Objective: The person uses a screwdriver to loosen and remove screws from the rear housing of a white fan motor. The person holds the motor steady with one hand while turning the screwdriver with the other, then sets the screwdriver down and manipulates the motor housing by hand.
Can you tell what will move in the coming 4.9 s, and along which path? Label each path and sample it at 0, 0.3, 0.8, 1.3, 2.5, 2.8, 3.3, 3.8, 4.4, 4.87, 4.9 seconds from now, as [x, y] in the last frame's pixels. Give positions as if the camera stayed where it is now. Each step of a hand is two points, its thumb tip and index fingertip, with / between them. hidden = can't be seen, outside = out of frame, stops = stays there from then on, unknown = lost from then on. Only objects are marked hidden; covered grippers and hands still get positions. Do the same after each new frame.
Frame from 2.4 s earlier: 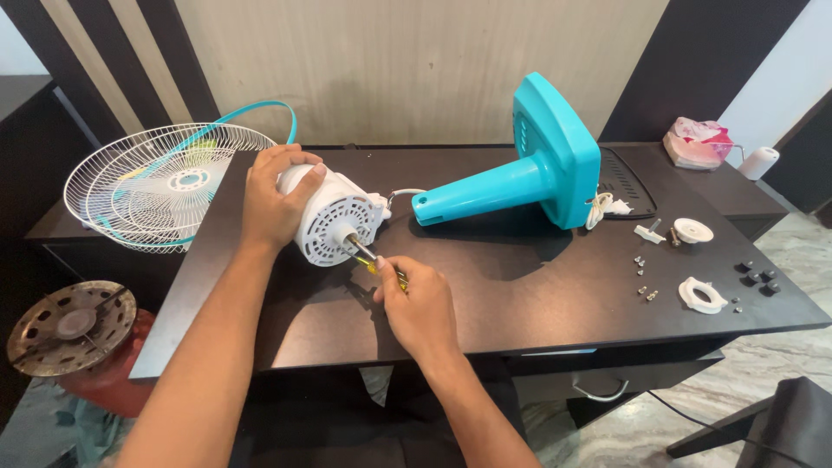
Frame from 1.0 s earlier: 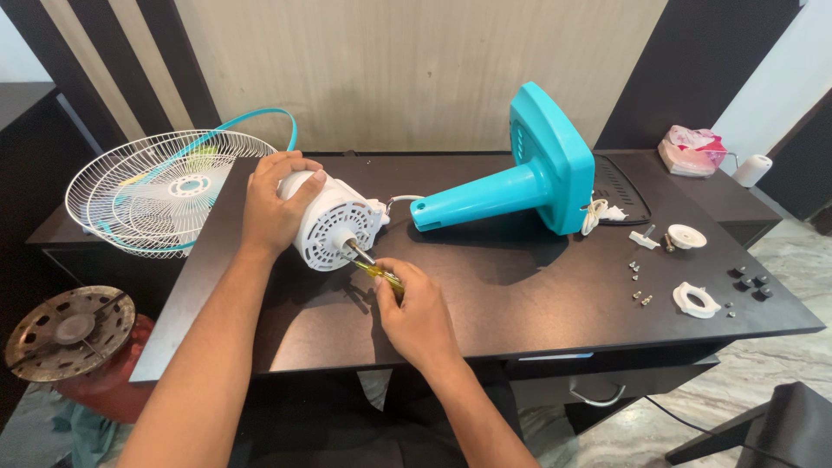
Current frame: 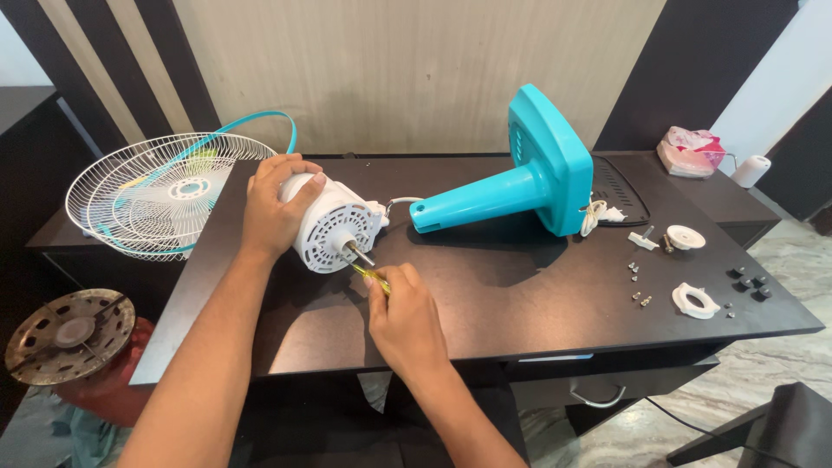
right hand: [369, 281]/[372, 278] [369, 287]/[375, 276] [370, 284]/[371, 268] [373, 277]/[371, 272] [372, 278]/[378, 257] [367, 280]/[375, 239] [366, 273]/[371, 268] [356, 280]/[366, 288] [370, 273]/[368, 284] [366, 279]/[365, 267] [365, 279]/[364, 267]

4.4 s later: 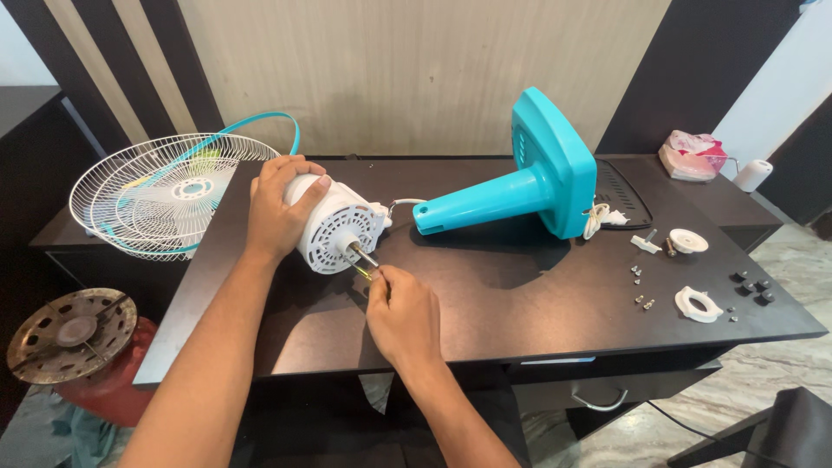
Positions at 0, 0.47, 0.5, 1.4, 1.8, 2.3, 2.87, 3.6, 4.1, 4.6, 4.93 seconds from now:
right hand: [375, 274]/[372, 284] [371, 280]/[369, 268] [369, 280]/[369, 268] [373, 280]/[384, 268] [368, 285]/[384, 244] [376, 271]/[384, 280] [375, 284]/[380, 273] [380, 284]/[386, 262] [379, 288]/[383, 256] [388, 275]/[397, 255] [384, 274]/[383, 283]

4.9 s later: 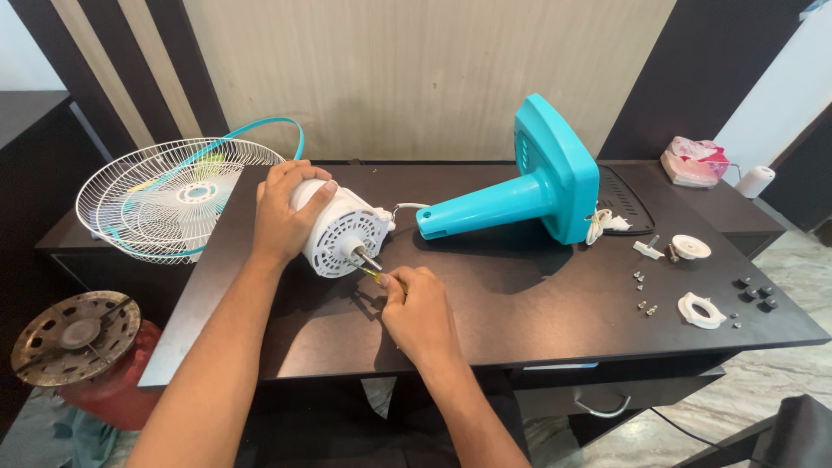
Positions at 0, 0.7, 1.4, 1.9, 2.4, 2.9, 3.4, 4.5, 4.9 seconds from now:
right hand: [387, 278]/[386, 286] [373, 284]/[380, 274] [385, 286]/[377, 278] [382, 293]/[381, 283] [390, 266]/[386, 275] [390, 266]/[385, 276] [384, 271]/[382, 270] [386, 277]/[390, 275] [387, 276]/[387, 297]

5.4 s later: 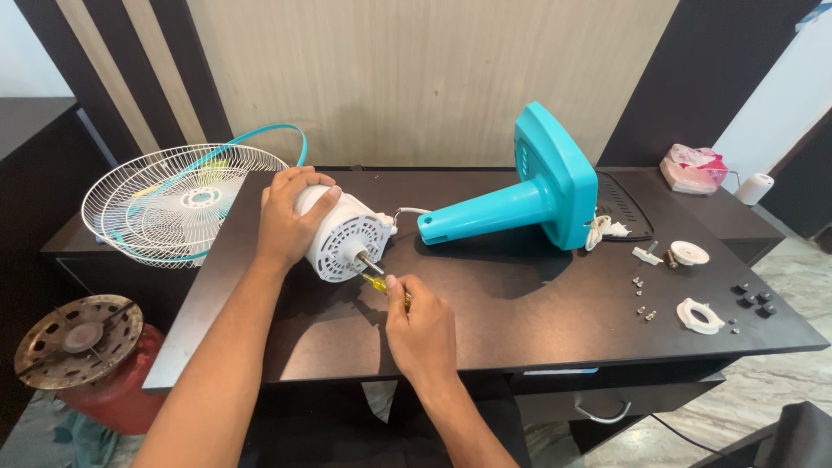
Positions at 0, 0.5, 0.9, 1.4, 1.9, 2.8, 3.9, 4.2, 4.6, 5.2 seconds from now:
right hand: [391, 278]/[391, 301] [391, 279]/[389, 302] [389, 278]/[389, 300] [381, 289]/[388, 291] [381, 296]/[382, 285] [386, 298]/[389, 280] [396, 290]/[394, 269] [383, 294]/[379, 292] [389, 284]/[389, 308] [379, 299]/[381, 289]

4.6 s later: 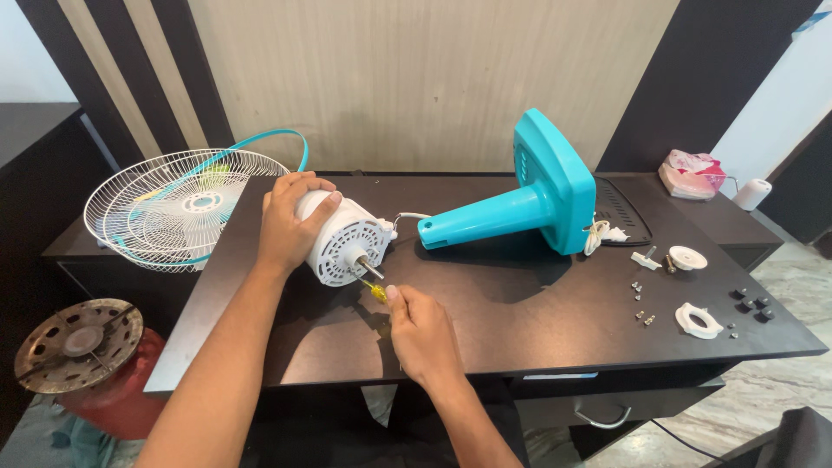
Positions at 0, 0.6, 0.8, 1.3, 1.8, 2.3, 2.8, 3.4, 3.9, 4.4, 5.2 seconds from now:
yellow-handled screwdriver: [378, 292] [380, 296] [379, 296] [379, 289] [383, 296] [376, 302] [410, 301] [392, 267] [372, 263] stops
right hand: [389, 288]/[389, 312] [380, 303]/[382, 293] [378, 303]/[382, 285] [388, 300]/[383, 282] [382, 304]/[377, 287] [378, 300]/[375, 296] [383, 288]/[396, 323] [352, 283]/[365, 280] [348, 276]/[355, 277] stops

